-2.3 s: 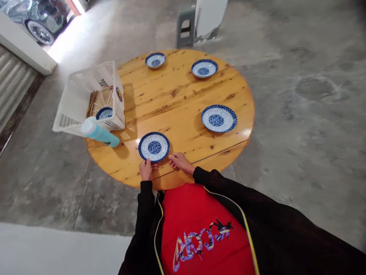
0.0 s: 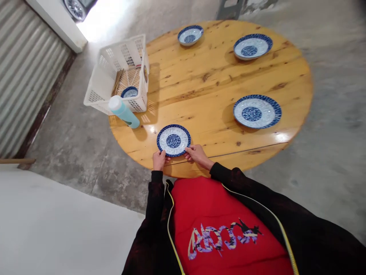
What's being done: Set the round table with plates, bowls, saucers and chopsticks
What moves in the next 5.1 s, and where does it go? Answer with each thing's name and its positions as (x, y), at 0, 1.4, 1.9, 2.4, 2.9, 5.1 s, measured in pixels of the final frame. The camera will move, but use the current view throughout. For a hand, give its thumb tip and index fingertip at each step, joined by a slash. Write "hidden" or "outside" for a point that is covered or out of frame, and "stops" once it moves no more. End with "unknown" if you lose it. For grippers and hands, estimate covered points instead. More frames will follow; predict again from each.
left hand: (164, 151)/(165, 154) (150, 155)/(155, 158) (187, 155)/(188, 157) (328, 174)/(318, 179) outside outside
right hand: (183, 149)/(184, 153) (200, 153)/(202, 158) (222, 160)/(222, 163) outside outside unknown

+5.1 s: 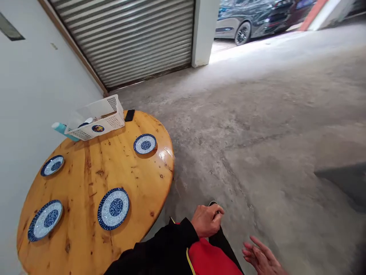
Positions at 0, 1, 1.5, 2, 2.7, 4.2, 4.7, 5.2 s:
stack of blue and white bowls: (85, 125) (85, 125) (85, 125) (85, 125) (85, 125) hidden hidden (86, 132)
left hand: (219, 217)/(225, 215) (217, 130)/(217, 131) (193, 118)/(194, 119) (173, 103)/(174, 104) (136, 100)/(137, 102) unknown

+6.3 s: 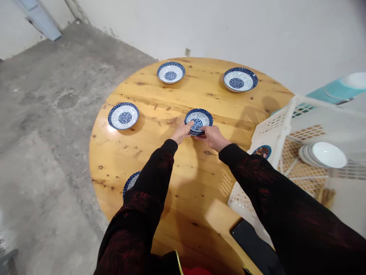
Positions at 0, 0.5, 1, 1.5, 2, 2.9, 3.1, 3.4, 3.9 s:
left hand: (194, 123)/(194, 121) (180, 113)/(181, 119) (57, 204)/(81, 184) outside outside (65, 234)/(82, 222) (74, 210)/(87, 203) (93, 175)/(98, 174) (149, 120)/(148, 124)
right hand: (199, 129)/(200, 126) (235, 153)/(235, 152) outside outside outside outside/(85, 266) (77, 241)/(88, 234) (94, 206)/(101, 202) (168, 162)/(170, 160)

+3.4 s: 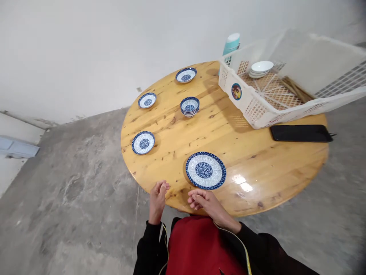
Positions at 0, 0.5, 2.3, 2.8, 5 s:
left hand: (167, 183)/(168, 185) (167, 126)/(168, 129) unknown
right hand: (190, 196)/(189, 198) (202, 132)/(202, 132) (219, 169)/(222, 171) (217, 176)/(221, 177) (184, 110)/(185, 109)

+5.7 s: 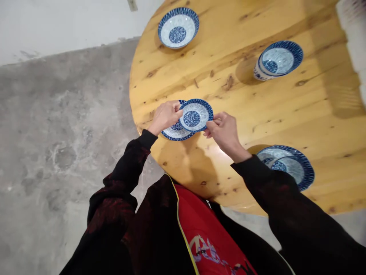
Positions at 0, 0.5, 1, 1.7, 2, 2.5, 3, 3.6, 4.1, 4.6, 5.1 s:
blue and white patterned bowl: (196, 115) (183, 117) (182, 118) (178, 124) (178, 124) (177, 119) (178, 120) stops
left hand: (180, 113)/(178, 116) (168, 114)/(169, 116) (170, 112)/(170, 111) (139, 182)/(142, 186) (143, 181)/(145, 182) (105, 163)/(108, 165) (93, 148)/(97, 148) (97, 99)/(103, 103) (117, 84)/(118, 90) (118, 50)/(118, 55) (149, 29)/(149, 31)
right hand: (206, 125)/(211, 121) (192, 125)/(195, 121) (188, 124)/(193, 125) (234, 196)/(235, 192) (209, 184)/(211, 180) (181, 129)/(181, 133) (178, 132)/(176, 133) (129, 113)/(137, 117) (134, 95)/(140, 103) (118, 62)/(125, 74) (111, 36)/(118, 53)

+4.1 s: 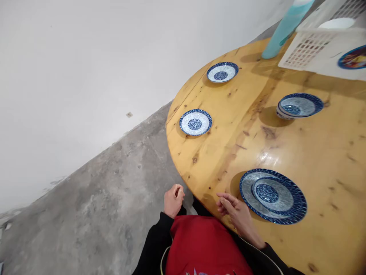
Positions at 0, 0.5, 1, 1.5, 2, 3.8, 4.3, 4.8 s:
blue and white patterned bowl: hidden hidden hidden hidden hidden (311, 97) (311, 95) (252, 101)
left hand: (181, 188)/(183, 192) (162, 157)/(163, 160) (172, 130)/(173, 131) (185, 120)/(182, 122) (187, 119)/(186, 120) (296, 90)/(298, 91) (300, 87)/(303, 88) (240, 94)/(242, 95)
right hand: (218, 196)/(218, 196) (180, 172)/(184, 174) (162, 155)/(167, 160) (179, 134)/(179, 138) (184, 128)/(184, 134) unknown

